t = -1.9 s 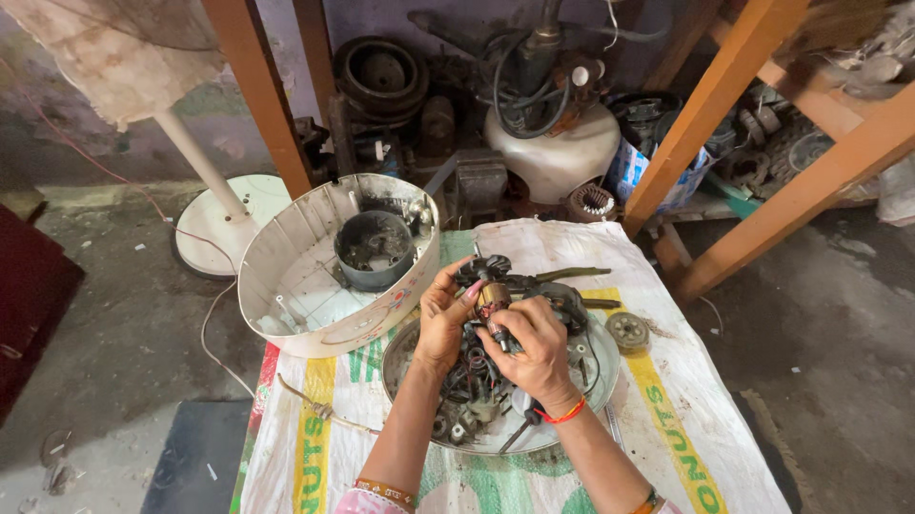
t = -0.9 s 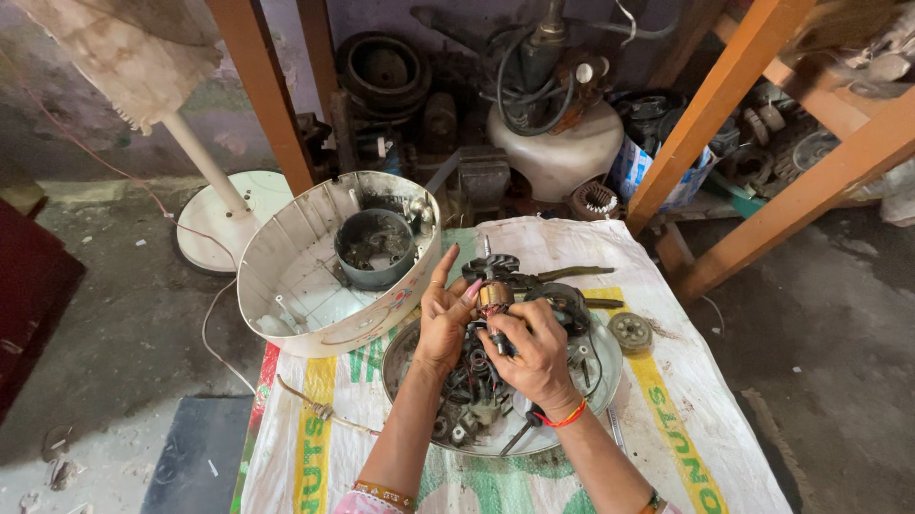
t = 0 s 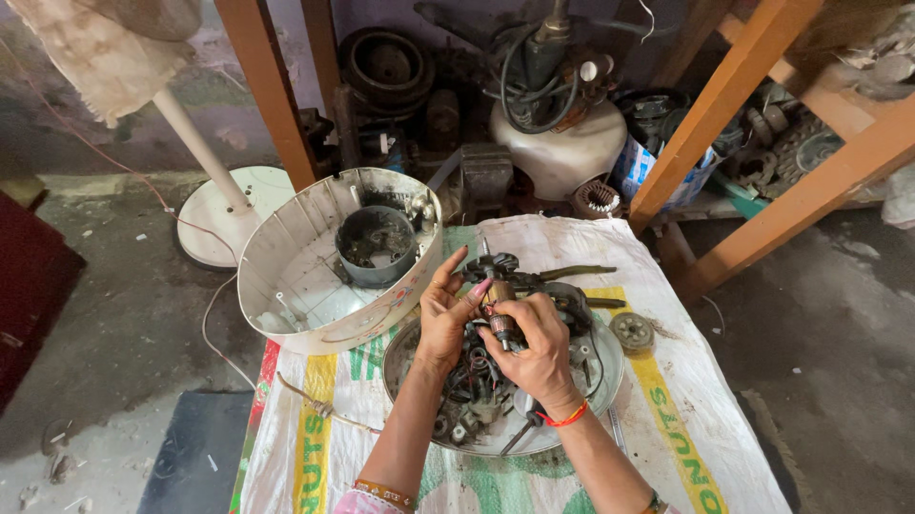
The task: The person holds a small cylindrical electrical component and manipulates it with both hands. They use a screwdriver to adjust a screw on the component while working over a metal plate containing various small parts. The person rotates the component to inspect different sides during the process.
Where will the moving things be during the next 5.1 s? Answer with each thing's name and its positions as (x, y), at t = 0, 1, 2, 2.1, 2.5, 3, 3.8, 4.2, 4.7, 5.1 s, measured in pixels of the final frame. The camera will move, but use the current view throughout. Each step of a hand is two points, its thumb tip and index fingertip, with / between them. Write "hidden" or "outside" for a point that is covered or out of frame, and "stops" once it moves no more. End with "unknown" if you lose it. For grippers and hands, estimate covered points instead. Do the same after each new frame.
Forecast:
left hand: (483, 292)/(465, 249) (486, 288)/(473, 257) (484, 288)/(479, 274) (484, 289)/(480, 275) (487, 287)/(474, 263) (467, 275)/(493, 284) (506, 331)/(495, 294) (512, 339)/(504, 305) (513, 336)/(506, 301) (511, 334)/(498, 300)
right hand: (484, 328)/(500, 306) (497, 310)/(517, 300) (494, 314)/(519, 307) (494, 314)/(519, 307) (497, 313)/(518, 306) (489, 337)/(502, 304) (582, 307)/(577, 275) (582, 303)/(578, 284) (588, 268)/(591, 257) (513, 319)/(513, 301)

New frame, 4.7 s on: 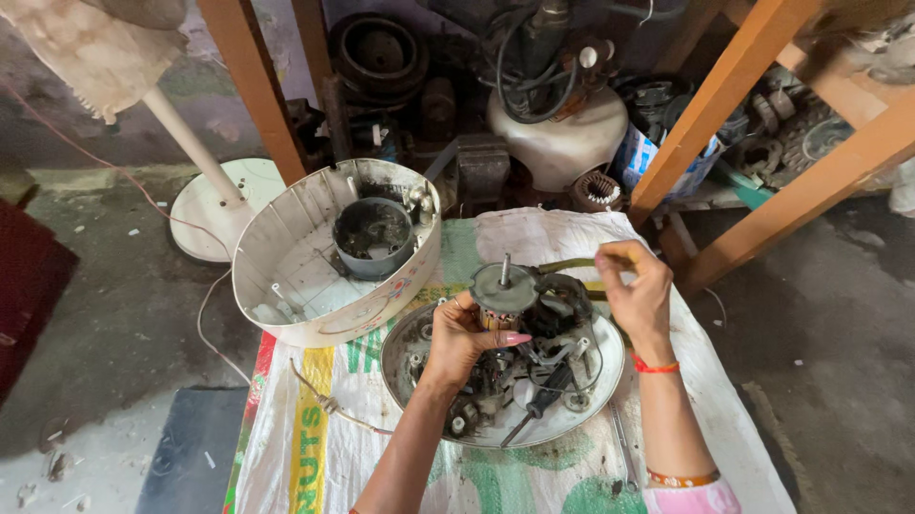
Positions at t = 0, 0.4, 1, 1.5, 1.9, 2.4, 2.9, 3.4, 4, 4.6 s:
left hand: (516, 336)/(509, 299) (514, 333)/(500, 298) (510, 339)/(506, 301) (503, 338)/(495, 287) (498, 335)/(496, 297) (502, 336)/(491, 289) (501, 336)/(484, 274) (492, 336)/(484, 277) (489, 332)/(483, 278) (503, 338)/(483, 290)
right hand: (593, 264)/(596, 253) (516, 319)/(516, 299) (515, 323)/(514, 296) (514, 329)/(515, 298) (513, 320)/(518, 302) (512, 318)/(518, 304) (511, 325)/(515, 307) (509, 331)/(519, 313) stops

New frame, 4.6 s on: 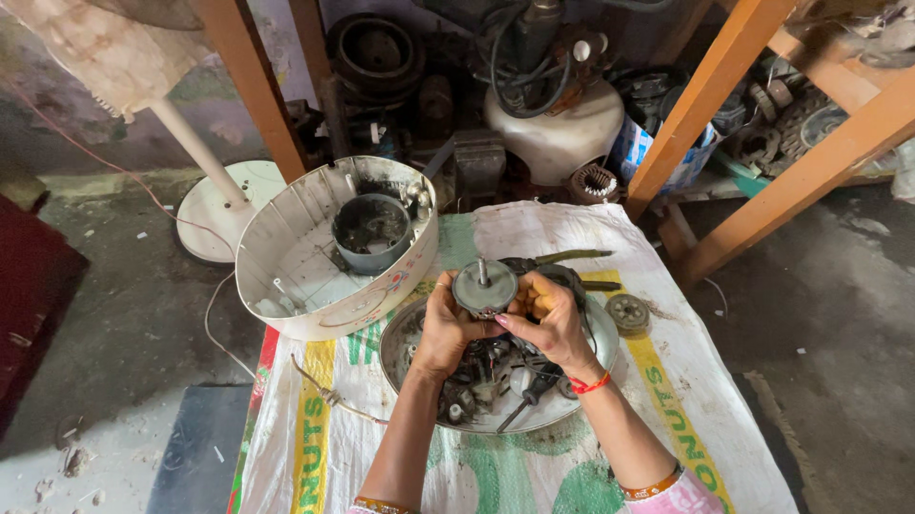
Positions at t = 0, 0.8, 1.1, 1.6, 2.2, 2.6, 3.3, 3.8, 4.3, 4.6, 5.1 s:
left hand: (498, 326)/(479, 280) (492, 323)/(473, 256) (495, 324)/(482, 261) (496, 325)/(483, 282) (489, 322)/(486, 282) (487, 319)/(486, 282) (494, 321)/(487, 289) (503, 330)/(497, 293) stops

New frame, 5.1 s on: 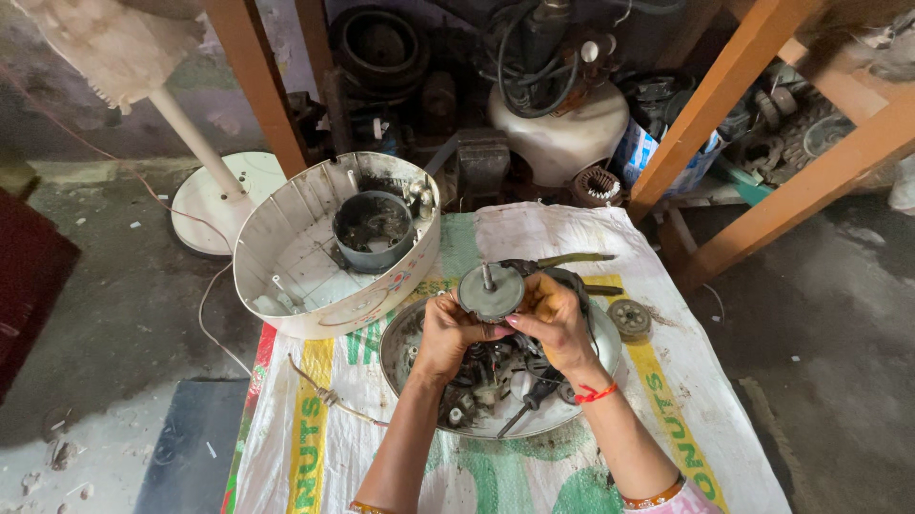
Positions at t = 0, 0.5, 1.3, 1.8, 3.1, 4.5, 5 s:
black-handled screwdriver: (532, 398) (532, 398) (532, 398) (534, 397) (538, 361) (565, 316) (569, 307)
right hand: (512, 319)/(517, 299) (516, 325)/(502, 292) (510, 319)/(512, 301) (536, 416)/(519, 397) (561, 339)/(550, 304) (523, 310)/(524, 320) (526, 305)/(527, 324)

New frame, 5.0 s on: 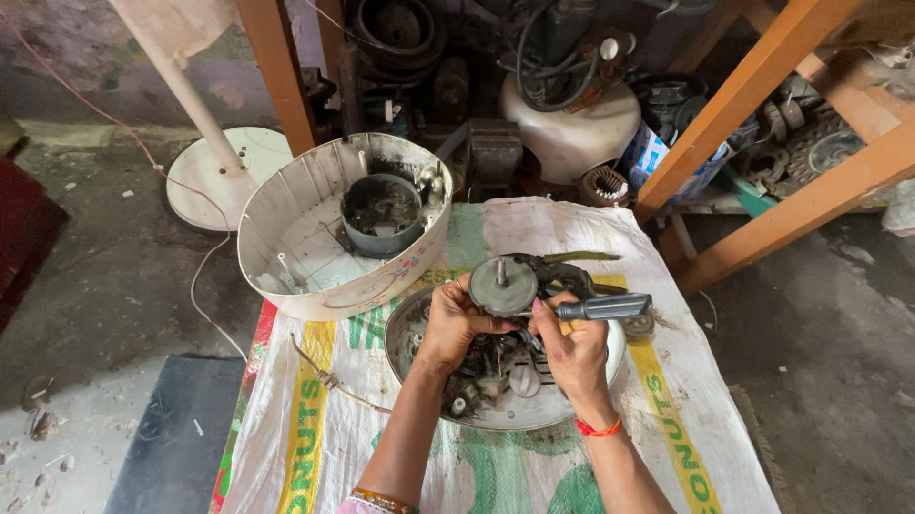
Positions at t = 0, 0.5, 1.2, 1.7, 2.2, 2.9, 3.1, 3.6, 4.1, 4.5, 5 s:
black-handled screwdriver: (579, 310) (584, 307) (584, 307) (582, 311) (584, 310) (594, 341) (582, 351) (574, 355) (567, 355) stops
left hand: (509, 327)/(507, 288) (509, 327)/(507, 288) (509, 328)/(508, 290) (509, 330)/(509, 292) (511, 328)/(510, 294) (506, 333)/(505, 284) (505, 332)/(504, 281) (501, 325)/(501, 279) (503, 325)/(501, 280) (509, 327)/(498, 259) (509, 325)/(502, 265)
right hand: (538, 305)/(537, 324) (542, 302)/(537, 327) (544, 302)/(538, 326) (540, 305)/(536, 328) (542, 306)/(535, 326) (551, 318)/(545, 320) (546, 323)/(542, 319) (535, 326)/(533, 318) (529, 324)/(529, 314) stops

